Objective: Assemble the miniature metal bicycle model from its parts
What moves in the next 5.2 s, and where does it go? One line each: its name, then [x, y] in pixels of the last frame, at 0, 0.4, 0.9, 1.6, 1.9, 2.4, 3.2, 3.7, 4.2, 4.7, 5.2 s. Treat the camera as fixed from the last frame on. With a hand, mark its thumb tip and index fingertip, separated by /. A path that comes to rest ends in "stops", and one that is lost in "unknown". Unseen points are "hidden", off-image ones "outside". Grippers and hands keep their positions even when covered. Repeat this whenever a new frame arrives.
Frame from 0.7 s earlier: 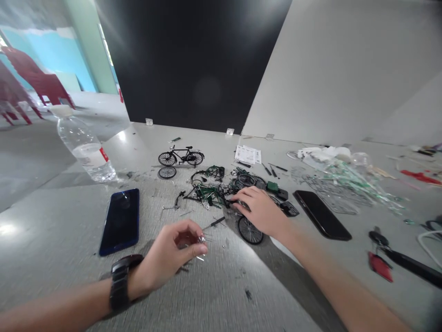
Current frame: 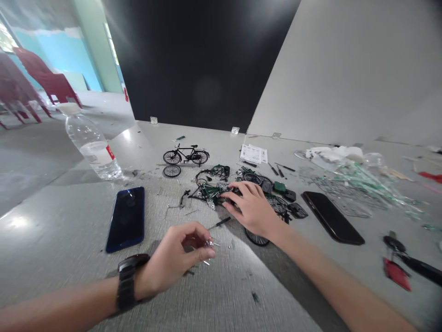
small black handlebar grip: hidden hidden hidden hidden hidden hidden hidden [250, 202] [219, 227] stops
left hand: [217, 252]/[208, 248] [217, 253]/[208, 248] [218, 254]/[209, 248] [217, 253]/[208, 249] [215, 249]/[208, 247] [213, 248]/[205, 247] [214, 251]/[205, 245] [212, 240]/[208, 238] stops
right hand: [226, 203]/[224, 196] [221, 208]/[214, 193] [213, 213]/[206, 194] [242, 199]/[244, 176] [267, 195]/[262, 184] [277, 213]/[277, 212] [263, 209]/[262, 211] [251, 205]/[246, 204] [220, 230]/[218, 225] [218, 234]/[218, 231] [218, 231]/[220, 230]

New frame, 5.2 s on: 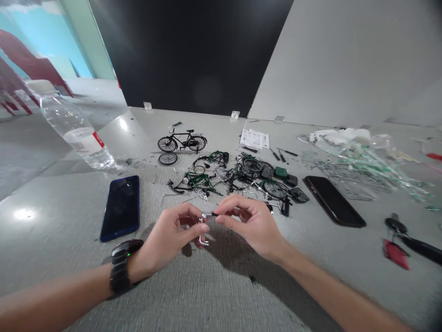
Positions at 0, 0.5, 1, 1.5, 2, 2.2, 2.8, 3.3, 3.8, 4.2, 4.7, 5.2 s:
small black handlebar grip: [215, 214] [216, 211] [215, 214] [215, 216] [215, 217] [214, 219] [215, 231] [215, 234] stops
left hand: [212, 225]/[203, 224] [212, 227]/[203, 225] [211, 227]/[203, 226] [212, 228]/[203, 226] [211, 229]/[203, 227] [211, 228]/[203, 228] [211, 227]/[212, 231] [214, 232]/[213, 238] [214, 233]/[212, 234] stops
right hand: [215, 217]/[217, 216] [221, 212]/[214, 206] [215, 217]/[216, 213] [214, 220]/[218, 217] [214, 222]/[219, 219] [212, 225]/[218, 220] [217, 236]/[206, 226] [214, 239]/[207, 232] [250, 181]/[249, 178] [249, 176]/[245, 179] [246, 180]/[247, 184] [248, 182]/[252, 187]

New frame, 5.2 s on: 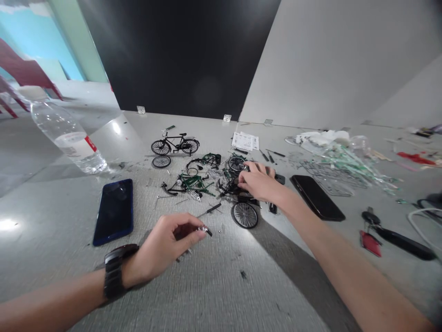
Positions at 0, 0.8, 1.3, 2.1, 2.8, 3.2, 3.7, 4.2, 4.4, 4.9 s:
silver miniature handlebar: [202, 230] [193, 224] [190, 214] [186, 214] [187, 216] [190, 215] [190, 215] [190, 218] [191, 217] [189, 200]
small black handlebar grip: [209, 232] [199, 215] [189, 202] [181, 203] [176, 209] [179, 209] [179, 207] [179, 211] [180, 208] [182, 194]
small black handlebar grip: hidden [237, 183] [210, 209] [199, 223] [200, 215] [203, 211] [202, 217] [203, 218] [203, 218] [195, 195]
left hand: [207, 231]/[204, 233] [200, 223]/[195, 222] [199, 218]/[193, 210] [196, 218]/[181, 213] [197, 218]/[177, 215] [197, 217]/[184, 214] [196, 215]/[181, 213] [198, 220]/[177, 217] [197, 218]/[178, 216] [199, 207]/[188, 205]
right hand: [239, 183]/[243, 187] [238, 180]/[236, 178] [211, 207]/[211, 205] [200, 222]/[200, 222] [197, 222]/[198, 214] [203, 218]/[203, 211] [202, 221]/[199, 218] [204, 222]/[202, 219] [204, 221]/[202, 219] [198, 221]/[195, 204]

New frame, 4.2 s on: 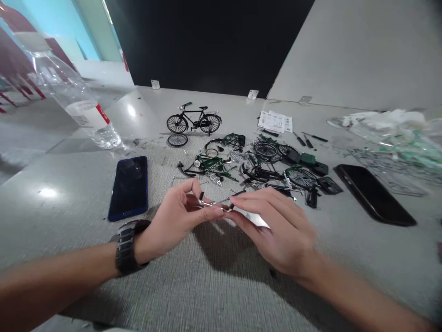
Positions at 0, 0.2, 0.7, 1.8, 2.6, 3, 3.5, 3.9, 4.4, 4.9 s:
silver miniature handlebar: [215, 205] [215, 203] [214, 183] [182, 110] [188, 109] stops
small black handlebar grip: [201, 196] [202, 192] [206, 175] hidden [178, 114] stops
small black handlebar grip: [231, 207] [230, 206] [223, 178] hidden [203, 108] [201, 107] stops
left hand: [225, 209]/[198, 202] [224, 206]/[199, 201] [227, 193]/[212, 189] [179, 113]/[177, 110] [188, 111]/[190, 113] [188, 110]/[190, 114] [189, 110]/[190, 121] stops
right hand: [232, 211]/[231, 208] [231, 210]/[231, 207] [224, 209]/[223, 189] [186, 130]/[180, 108] [188, 108]/[187, 100] [186, 109]/[186, 102] [186, 105]/[184, 107] [190, 101]/[187, 103] [189, 105]/[187, 106] [189, 105]/[185, 104]

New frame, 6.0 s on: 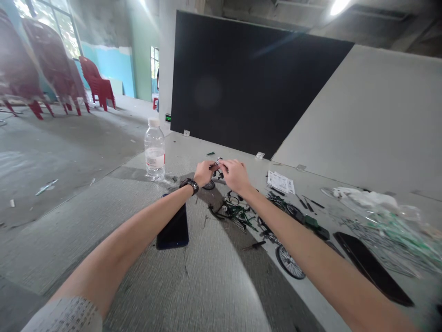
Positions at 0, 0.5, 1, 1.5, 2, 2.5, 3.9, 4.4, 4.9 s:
small black handlebar grip: [210, 165] [209, 165] [209, 165] hidden hidden hidden [215, 155] stops
left hand: [219, 165]/[218, 171] [217, 165]/[215, 169] [217, 165]/[219, 161] [217, 166]/[219, 163] [215, 161]/[216, 158] [218, 165]/[218, 160] [206, 177]/[200, 162] [212, 197]/[216, 198] [210, 197]/[214, 197]
right hand: [221, 164]/[217, 163] [224, 170]/[223, 159] [257, 208]/[254, 197] [277, 226]/[274, 217] stops

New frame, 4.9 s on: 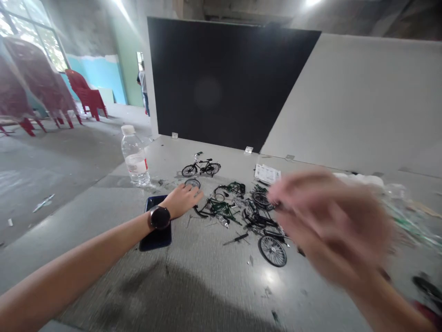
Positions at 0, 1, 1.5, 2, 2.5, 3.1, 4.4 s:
left hand: [193, 196]/[198, 195] [194, 196]/[199, 194] [197, 197]/[198, 197] [195, 198]/[199, 198] [216, 221]/[216, 216] stops
right hand: [264, 206]/[242, 184] [207, 163]/[208, 163] [233, 211]/[229, 211] [237, 223]/[233, 223] [237, 234]/[236, 234] [240, 236]/[231, 237] [240, 233]/[234, 232]

